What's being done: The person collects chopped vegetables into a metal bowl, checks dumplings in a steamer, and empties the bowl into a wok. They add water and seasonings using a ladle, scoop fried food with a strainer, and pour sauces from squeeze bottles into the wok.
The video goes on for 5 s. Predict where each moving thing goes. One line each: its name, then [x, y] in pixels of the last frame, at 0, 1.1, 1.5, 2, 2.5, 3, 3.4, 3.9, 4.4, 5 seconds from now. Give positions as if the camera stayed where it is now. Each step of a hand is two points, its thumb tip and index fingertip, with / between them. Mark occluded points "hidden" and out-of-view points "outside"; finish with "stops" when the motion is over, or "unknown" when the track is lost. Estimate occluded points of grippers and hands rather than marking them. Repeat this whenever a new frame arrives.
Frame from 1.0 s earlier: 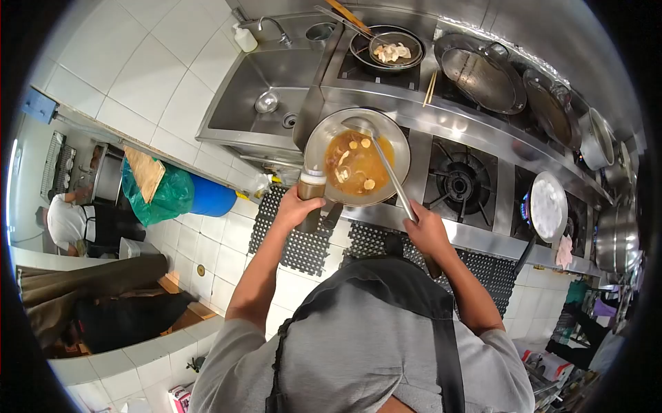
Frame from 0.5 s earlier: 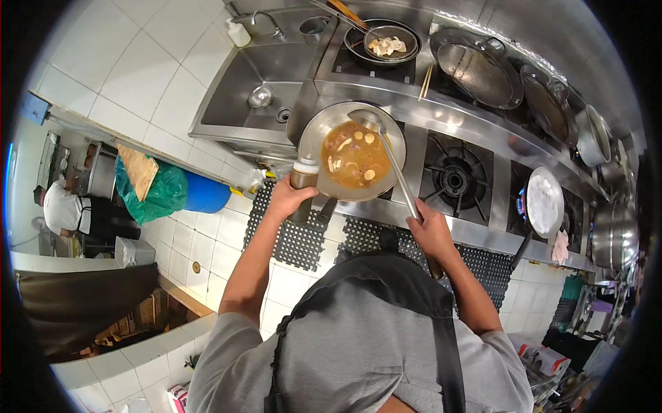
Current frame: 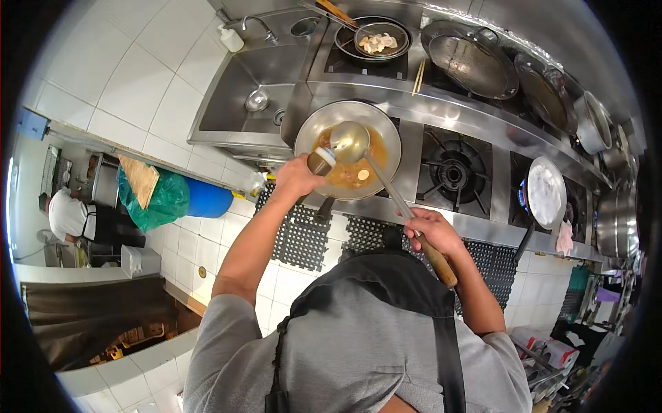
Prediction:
dark sauce squeeze bottle with white cap: [318, 165] [277, 237] [298, 191] [299, 170] [360, 260] [542, 328] [550, 376] outside [532, 412] [533, 410]
long metal ladle with wooden handle: [397, 198] [381, 193] [379, 193] [380, 189] [421, 210] hidden hidden hidden hidden hidden
left hand: [322, 182]/[308, 162] [284, 249]/[270, 235] [293, 211]/[283, 192] [309, 191]/[295, 168] [400, 290]/[382, 249] [538, 360]/[558, 333] [546, 391]/[558, 383] unknown
right hand: [406, 222]/[397, 215] [388, 209]/[383, 207] [386, 239]/[388, 222] [398, 231]/[401, 210] [432, 240]/[440, 210] [500, 350]/[506, 341] [494, 399]/[492, 408] [494, 403]/outside stops

